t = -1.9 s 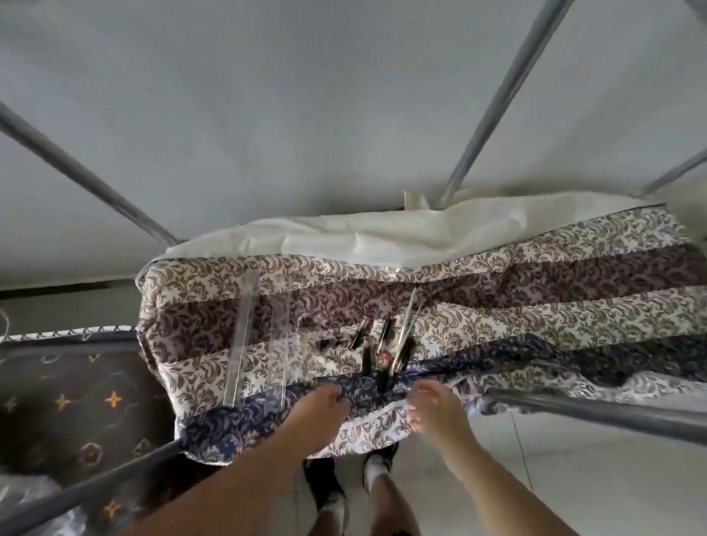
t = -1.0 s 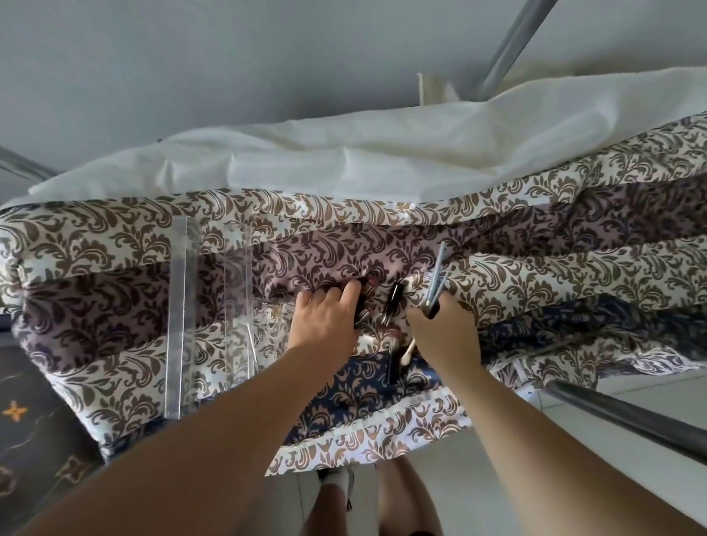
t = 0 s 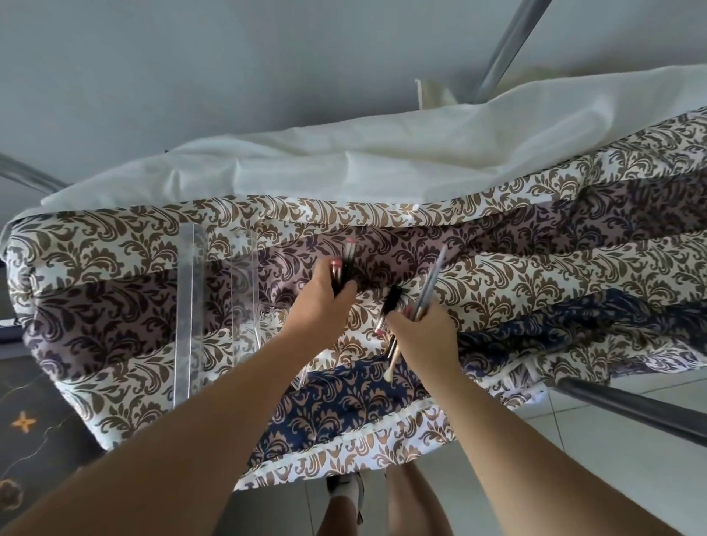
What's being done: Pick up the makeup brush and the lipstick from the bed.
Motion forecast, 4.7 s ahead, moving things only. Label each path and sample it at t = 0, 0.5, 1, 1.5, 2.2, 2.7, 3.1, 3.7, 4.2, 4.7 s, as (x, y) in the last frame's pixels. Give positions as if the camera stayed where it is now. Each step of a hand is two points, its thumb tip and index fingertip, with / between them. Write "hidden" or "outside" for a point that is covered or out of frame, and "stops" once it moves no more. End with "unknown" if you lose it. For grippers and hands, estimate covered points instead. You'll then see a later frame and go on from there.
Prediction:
bunch of black lipsticks: (342, 274) (344, 290) (332, 312) (222, 342) hidden hidden hidden hidden hidden hidden
bunch of makeup brushes and lipsticks: (416, 313) (385, 314) (381, 323) (452, 329) hidden hidden hidden hidden hidden hidden
left hand: (350, 282)/(348, 273) (358, 289)/(350, 292) (348, 284)/(347, 295) (251, 300)/(261, 311) unknown
right hand: (388, 318)/(404, 321) (356, 306)/(370, 326) (353, 294)/(351, 318) (413, 278)/(410, 314) unknown

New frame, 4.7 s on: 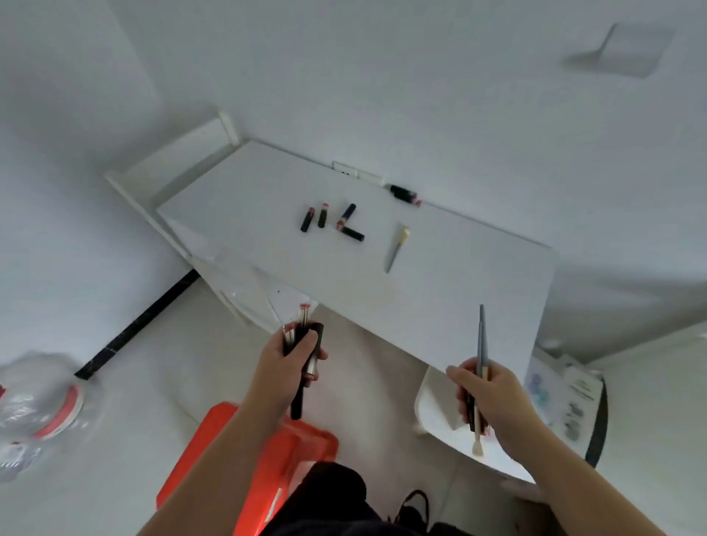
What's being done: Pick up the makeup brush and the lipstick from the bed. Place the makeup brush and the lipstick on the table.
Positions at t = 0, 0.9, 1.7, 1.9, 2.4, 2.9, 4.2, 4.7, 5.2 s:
bunch of black lipsticks: (302, 351) (375, 207) (380, 213) (379, 215) (365, 212) (365, 212) hidden hidden hidden
bunch of makeup brushes and lipsticks: (481, 381) (408, 242) (396, 242) (394, 243) (396, 241) (400, 248) (400, 248) hidden hidden
left hand: (312, 336)/(314, 334) (380, 205)/(380, 199) (383, 217)/(378, 203) (380, 220)/(375, 205) (355, 225)/(354, 207) (345, 200)/(350, 193) (529, 444)/(537, 463) outside unknown
right hand: (447, 372)/(457, 380) (397, 234)/(403, 235) (387, 236)/(404, 223) (389, 235)/(406, 222) (388, 232)/(408, 222) (421, 226)/(422, 220) outside outside outside

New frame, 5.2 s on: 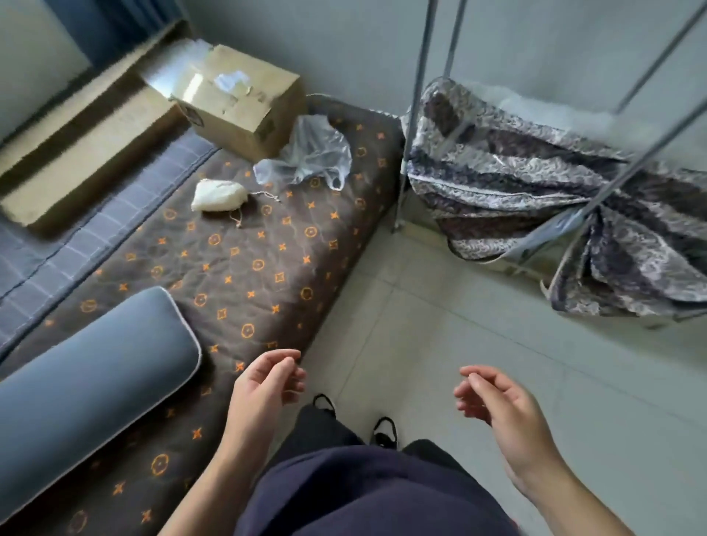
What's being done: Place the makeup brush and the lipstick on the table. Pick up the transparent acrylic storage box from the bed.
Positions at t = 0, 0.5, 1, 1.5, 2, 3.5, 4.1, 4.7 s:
long clear acrylic tray: hidden (454, 137) (454, 137) (454, 137) (454, 137) (465, 131) (515, 78) (585, 91)
long clear acrylic tray: hidden hidden hidden (473, 147) (473, 147) (507, 145) (577, 92) (584, 155)
clear acrylic side panel: hidden hidden hidden hidden hidden (499, 146) (564, 96) (593, 144)
clear acrylic side panel: hidden hidden hidden hidden hidden (523, 137) (604, 82) (641, 156)
left hand: (289, 362)/(301, 359) (360, 207)/(372, 205) (431, 121)/(440, 120) (473, 99)/(474, 99) (455, 132)/(442, 131) (467, 128)/(465, 138) (520, 65)/(511, 87) (575, 77)/(563, 95)
right hand: (472, 380)/(460, 379) (514, 254)/(505, 251) (548, 186)/(543, 183) (549, 138)/(546, 138) (493, 152)/(495, 167) (507, 135)/(503, 150) (578, 82)/(563, 103) (603, 146)/(583, 150)

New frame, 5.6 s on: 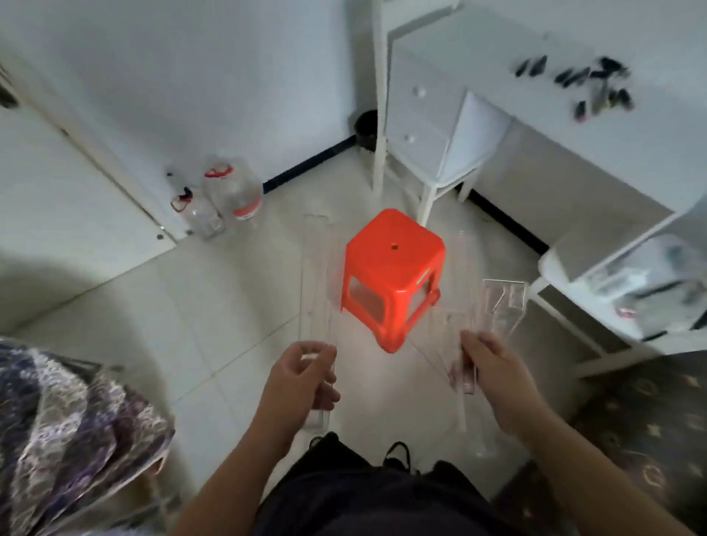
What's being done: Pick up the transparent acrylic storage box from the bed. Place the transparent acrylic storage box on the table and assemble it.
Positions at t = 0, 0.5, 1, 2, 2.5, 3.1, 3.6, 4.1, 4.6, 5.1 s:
long clear acrylic tray: (319, 320) (407, 191) (480, 124) (589, 58) (544, 43) (519, 50) (526, 56) (521, 55) stops
long clear acrylic tray: (470, 343) (542, 243) (604, 175) (692, 137) (641, 107) (615, 70) (613, 76) (608, 68) (578, 55) (584, 63)
clear acrylic side panel: (451, 345) (525, 242) (589, 174) (674, 134) (628, 108) (604, 76) (600, 82) (599, 69) (570, 52) (580, 59)
clear acrylic side panel: (502, 309) (584, 230) (646, 165) outside (669, 106) (640, 70) (631, 64) (626, 40) (604, 30) (612, 43)
left hand: (334, 346)/(332, 353) (413, 206)/(404, 220) (485, 134)/(473, 151) (603, 60)/(586, 81) (552, 43)/(540, 59) (520, 51)/(507, 60) (524, 56)/(512, 55) (527, 47)/(520, 36) (582, 36)/(576, 58) (593, 51)/(584, 69)
right hand: (462, 334)/(457, 356) (540, 236)/(524, 258) (601, 172)/(587, 187) (687, 135)/(674, 144) (639, 107)/(627, 119) (614, 75)/(606, 81) (615, 73)/(607, 89) (610, 61)/(603, 74) (583, 48)/(569, 59) (593, 53)/(578, 75)

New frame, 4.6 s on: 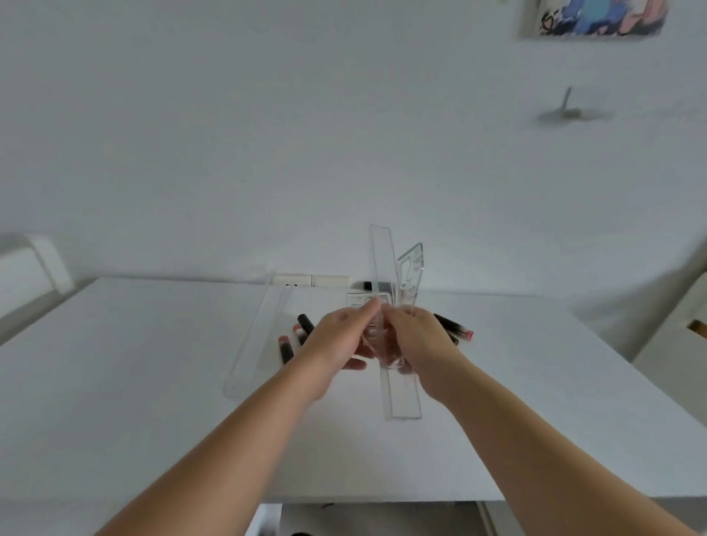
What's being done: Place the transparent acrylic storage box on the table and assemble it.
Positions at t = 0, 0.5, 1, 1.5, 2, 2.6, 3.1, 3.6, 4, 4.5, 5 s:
long clear acrylic tray: (392, 323) (390, 321) (410, 330) (413, 328) (395, 333) (394, 335) (392, 333) (391, 326) (361, 327) (368, 324) (393, 293)
clear acrylic side panel: (370, 320) (373, 313) (371, 331) (397, 342) (391, 339) hidden hidden (395, 309) (373, 308) (377, 305) (360, 308)
clear acrylic side panel: (409, 279) (407, 280) (426, 285) (429, 283) (419, 284) (422, 293) (416, 298) (410, 341) stops
left hand: (382, 297)/(386, 326) (391, 301)/(386, 322) (389, 302)/(375, 294) (408, 311)/(412, 309) (396, 312)/(403, 323) (396, 302)/(409, 313) (396, 301)/(412, 307) (395, 298)/(411, 316) (356, 290)/(379, 299) (364, 295)/(378, 293) (348, 278)/(361, 289)
right hand: (382, 306)/(377, 331) (388, 302)/(388, 335) (410, 310)/(410, 335) (411, 305)/(410, 333) (408, 303)/(397, 332) (413, 311)/(408, 325) (414, 321)/(402, 301) (407, 332)/(403, 302) (400, 336)/(393, 287) (370, 370)/(366, 298) (412, 309)/(401, 283)

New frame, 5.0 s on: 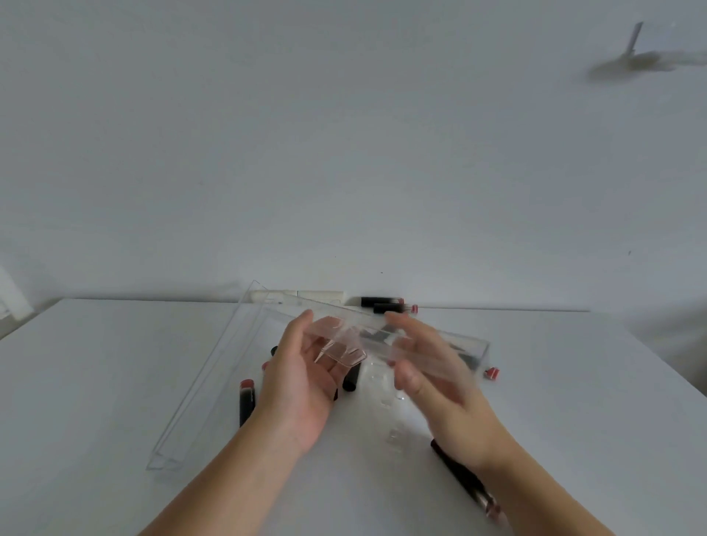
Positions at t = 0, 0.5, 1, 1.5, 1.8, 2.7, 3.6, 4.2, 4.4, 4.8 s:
long clear acrylic tray: (373, 337) (455, 333) (483, 331) (478, 330) (474, 332) (474, 332) (453, 306) (393, 256) (394, 257) (421, 274)
clear acrylic side panel: (337, 348) (373, 367) (360, 366) (344, 367) (336, 358) (328, 358) (319, 377) (309, 369) (308, 367) (315, 370)
clear acrylic side panel: (386, 407) (386, 407) (386, 407) (386, 407) (386, 407) (386, 407) (386, 407) (376, 398) (387, 380) (514, 323)
left hand: (319, 309)/(340, 321) (372, 320)/(388, 340) (369, 361)/(356, 326) (354, 371)/(362, 315) (344, 367)/(365, 310) (333, 316)/(356, 300) (318, 321)/(332, 337) (286, 310)/(300, 321) (285, 310)/(299, 321) (304, 317)/(317, 329)
right hand: (397, 365)/(387, 320) (431, 326)/(418, 310) (447, 316)/(448, 313) (443, 324)/(442, 315) (438, 330)/(438, 319) (437, 334)/(440, 314) (410, 351)/(413, 318) (372, 391)/(397, 384) (382, 386)/(405, 379) (516, 308)/(497, 300)

